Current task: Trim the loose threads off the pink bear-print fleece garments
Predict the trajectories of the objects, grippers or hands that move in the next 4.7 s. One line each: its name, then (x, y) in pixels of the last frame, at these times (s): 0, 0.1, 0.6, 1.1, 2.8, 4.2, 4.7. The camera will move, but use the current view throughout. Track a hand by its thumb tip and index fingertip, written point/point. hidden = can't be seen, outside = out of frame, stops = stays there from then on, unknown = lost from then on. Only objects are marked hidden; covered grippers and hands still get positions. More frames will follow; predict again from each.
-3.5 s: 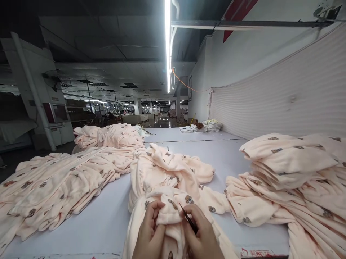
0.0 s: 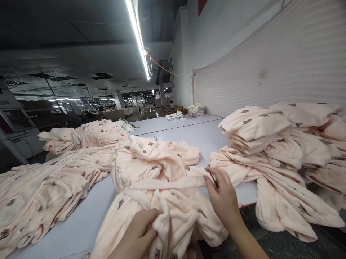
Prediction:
black thread snips: (213, 177) (197, 214) (179, 235) (168, 222) (193, 214) (179, 223) (170, 220)
pink bear-print fleece garment: (162, 212) (159, 213) (156, 217) (152, 216) (155, 217) (153, 217) (149, 215)
left hand: (157, 226)/(164, 226) (155, 223)/(162, 218) (148, 226)/(155, 219) (144, 221)/(152, 215) (130, 215)/(140, 213) (155, 220)/(158, 217) (150, 210)/(156, 215)
right hand: (203, 182)/(200, 176) (188, 206)/(186, 200) (169, 228)/(167, 228) (167, 226)/(164, 216) (185, 216)/(183, 211) (174, 224)/(170, 219) (167, 223)/(163, 218)

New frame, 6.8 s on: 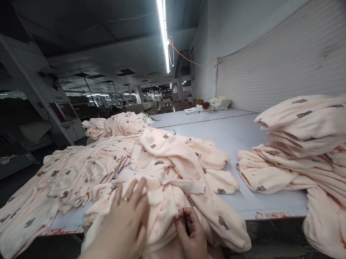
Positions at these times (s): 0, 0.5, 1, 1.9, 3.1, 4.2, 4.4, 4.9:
black thread snips: (187, 222) (184, 217) (176, 199) (173, 207) (161, 218) (164, 218) (187, 224) (202, 218)
pink bear-print fleece garment: (157, 209) (156, 207) (154, 202) (153, 206) (148, 209) (148, 211) (149, 208) (157, 211)
left hand: (138, 214)/(152, 194) (156, 206)/(161, 207) unknown
right hand: (178, 215)/(178, 217) (175, 219)/(174, 217) (174, 201)/(170, 201) (169, 205)/(165, 204) (162, 223)/(158, 213) (157, 220)/(161, 202) (179, 217)/(177, 223) (193, 217)/(191, 220)

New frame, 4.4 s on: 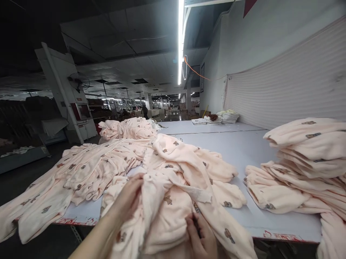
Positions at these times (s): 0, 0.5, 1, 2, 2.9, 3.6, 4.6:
black thread snips: (196, 226) (209, 225) (200, 207) (188, 200) (183, 209) (179, 208) (175, 205)
pink bear-print fleece garment: (162, 205) (168, 211) (163, 194) (160, 196) (160, 199) stops
left hand: (151, 185)/(152, 184) (162, 181)/(163, 179) (146, 152)/(146, 151) (162, 201)/(166, 204) (163, 198)/(168, 200) (163, 199)/(170, 199) (167, 193)/(168, 194)
right hand: (189, 218)/(186, 225) (201, 222)/(198, 226) (193, 205)/(192, 202) (183, 199)/(183, 199) (178, 206)/(176, 198) (176, 209)/(174, 198) (176, 207)/(172, 196)

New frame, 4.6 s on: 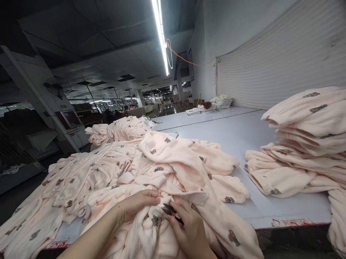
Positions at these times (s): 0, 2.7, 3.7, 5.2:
black thread snips: (172, 213) (203, 186) (194, 200) (187, 203)
pink bear-print fleece garment: (151, 212) (169, 186) (169, 186) (165, 188)
left hand: (161, 202)/(163, 201) (187, 218)/(179, 204) (171, 208)/(173, 203) (169, 209)/(170, 195)
right hand: (173, 216)/(168, 203) (196, 186)/(193, 186) (198, 201)/(192, 200) (187, 205)/(183, 196)

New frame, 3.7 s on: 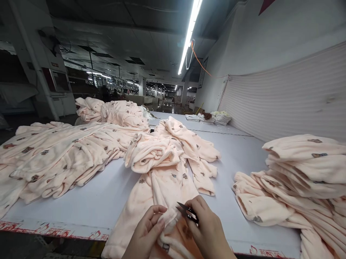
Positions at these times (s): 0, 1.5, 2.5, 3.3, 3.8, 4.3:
black thread snips: (188, 212) (182, 215) (187, 202) (162, 202) (155, 209) (159, 204)
pink bear-print fleece garment: (165, 191) (161, 192) (144, 187) (145, 186) (149, 188) (149, 187)
left hand: (165, 218)/(165, 211) (163, 219)/(163, 201) (81, 175)/(87, 175) (138, 207)/(138, 211) (131, 218)/(134, 216) (133, 204)/(142, 200)
right hand: (192, 215)/(186, 212) (182, 218)/(179, 206) (181, 207)/(181, 211) (155, 201)/(157, 209) (155, 213)/(152, 208) (155, 205)/(154, 200)

